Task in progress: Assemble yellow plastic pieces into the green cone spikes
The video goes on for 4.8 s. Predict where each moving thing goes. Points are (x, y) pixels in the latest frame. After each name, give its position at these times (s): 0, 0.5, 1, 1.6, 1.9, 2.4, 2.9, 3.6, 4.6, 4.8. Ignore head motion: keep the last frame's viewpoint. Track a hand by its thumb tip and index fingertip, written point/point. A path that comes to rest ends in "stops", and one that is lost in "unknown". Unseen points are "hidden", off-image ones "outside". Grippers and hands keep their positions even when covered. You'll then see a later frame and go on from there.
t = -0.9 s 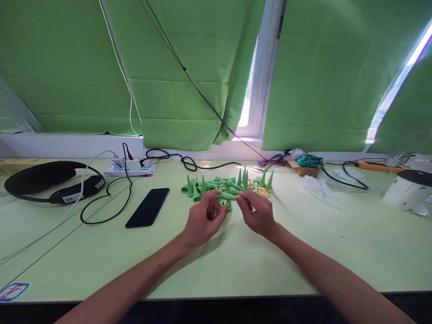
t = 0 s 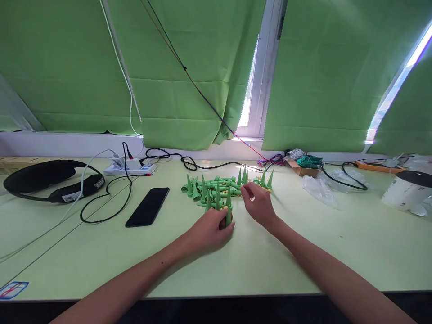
left hand: (233, 223)/(229, 228) (235, 226)/(230, 229) (233, 226)/(230, 229) (232, 225)/(230, 228) (231, 226)/(227, 228) (229, 227)/(226, 228) (232, 222)/(223, 226) (234, 214)/(225, 215) (229, 213)/(229, 216) (231, 217)/(232, 216)
right hand: (243, 188)/(243, 195) (244, 198)/(240, 196) (245, 198)/(240, 196) (247, 199)/(237, 199) (247, 200)/(236, 199) (242, 201)/(235, 203) (238, 204)/(234, 207) (237, 197)/(233, 201) (233, 203)/(227, 205) (234, 202)/(229, 205)

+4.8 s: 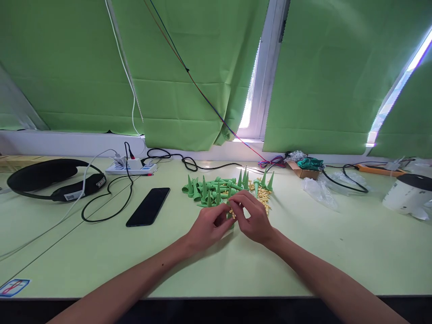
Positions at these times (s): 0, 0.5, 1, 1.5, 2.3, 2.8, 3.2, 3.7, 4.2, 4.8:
green cone spike: (231, 222) (231, 222) (231, 222) (230, 215) (219, 201) (217, 200) (221, 204) (223, 206) (225, 207) (234, 201)
small yellow plastic piece: (229, 204) (230, 205) (232, 201) (233, 200) (232, 199) (229, 203) (229, 201) (229, 201) (233, 198) (239, 195)
left hand: (232, 218)/(232, 217) (229, 210)/(227, 219) (231, 210)/(227, 204) (233, 225)/(224, 228) (224, 199)/(224, 211) (224, 199)/(219, 213) (226, 203)/(225, 212) (228, 206)/(227, 213) (230, 211)/(232, 210) (228, 204)/(228, 222)
right hand: (235, 204)/(229, 207) (236, 201)/(231, 205) (235, 201)/(235, 206) (237, 200)/(236, 205) (236, 200)/(234, 204) (233, 202)/(232, 207) (233, 203)/(233, 208) (231, 202)/(233, 210) (232, 201)/(240, 214) (242, 192)/(244, 203)

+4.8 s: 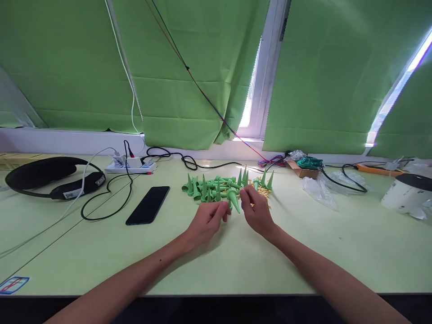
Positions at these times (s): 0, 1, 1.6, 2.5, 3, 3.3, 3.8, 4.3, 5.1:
green cone spike: (234, 199) (228, 205) (229, 209) (228, 207) (229, 206) (228, 206) (232, 201) (233, 213) (228, 204)
small yellow plastic piece: (239, 193) hidden hidden (233, 201) (233, 201) (232, 200) (237, 198) (235, 203) hidden
left hand: (228, 202)/(228, 221) (236, 214)/(228, 213) (230, 213)/(233, 207) (229, 198)/(229, 214) (234, 211)/(227, 215) (233, 211)/(232, 210) (229, 204)/(225, 204) (228, 200)/(226, 213) (233, 211)/(230, 199)
right hand: (242, 191)/(244, 202) (234, 197)/(242, 209) (236, 196)/(245, 209) (234, 198)/(239, 210) (233, 198)/(245, 211) (234, 196)/(245, 210) (240, 194)/(242, 205) (237, 199)/(238, 207) (236, 197)/(246, 210)

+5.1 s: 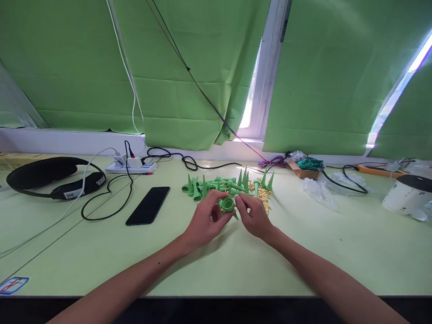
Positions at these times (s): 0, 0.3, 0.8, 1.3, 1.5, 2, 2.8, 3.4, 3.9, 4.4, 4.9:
green cone spike: (228, 205) (234, 197) (230, 207) (228, 208) (231, 204) (231, 212) (228, 207) (230, 201) (228, 204) (229, 201) (229, 205)
left hand: (233, 212)/(230, 199) (230, 204)/(226, 212) (228, 199)/(227, 218) (234, 214)/(235, 210) (232, 211)/(230, 203) (229, 200)/(226, 217) (233, 213)/(231, 204) (230, 202)/(228, 216) (225, 196)/(225, 214) (231, 212)/(228, 205) (228, 211)/(234, 203)

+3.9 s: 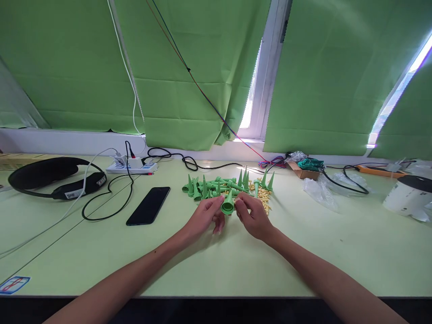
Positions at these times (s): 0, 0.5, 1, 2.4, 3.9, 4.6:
left hand: (225, 196)/(225, 214) (232, 212)/(228, 205) (228, 211)/(234, 204) (234, 213)/(224, 212) (234, 211)/(228, 214) (228, 202)/(226, 215)

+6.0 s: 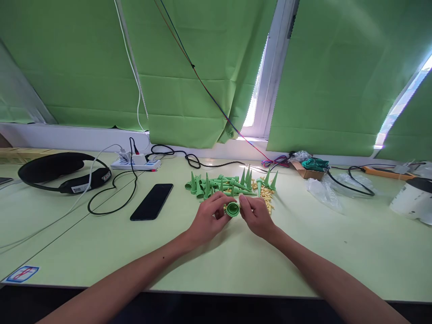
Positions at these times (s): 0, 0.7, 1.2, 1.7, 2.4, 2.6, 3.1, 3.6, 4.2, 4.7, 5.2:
green cone spike: (232, 209) (230, 206) (231, 205) (234, 200) (235, 209) (237, 211) (234, 208) (237, 201) (230, 206) (230, 209) (231, 203)
left hand: (233, 211)/(235, 208) (230, 195)/(228, 209) (235, 206)/(232, 207) (234, 207)/(231, 199) (234, 201)/(227, 213) (237, 209)/(231, 206) (235, 211)/(238, 206) (232, 202)/(230, 217) (237, 208)/(232, 219) (237, 213)/(239, 214) (234, 208)/(232, 199)

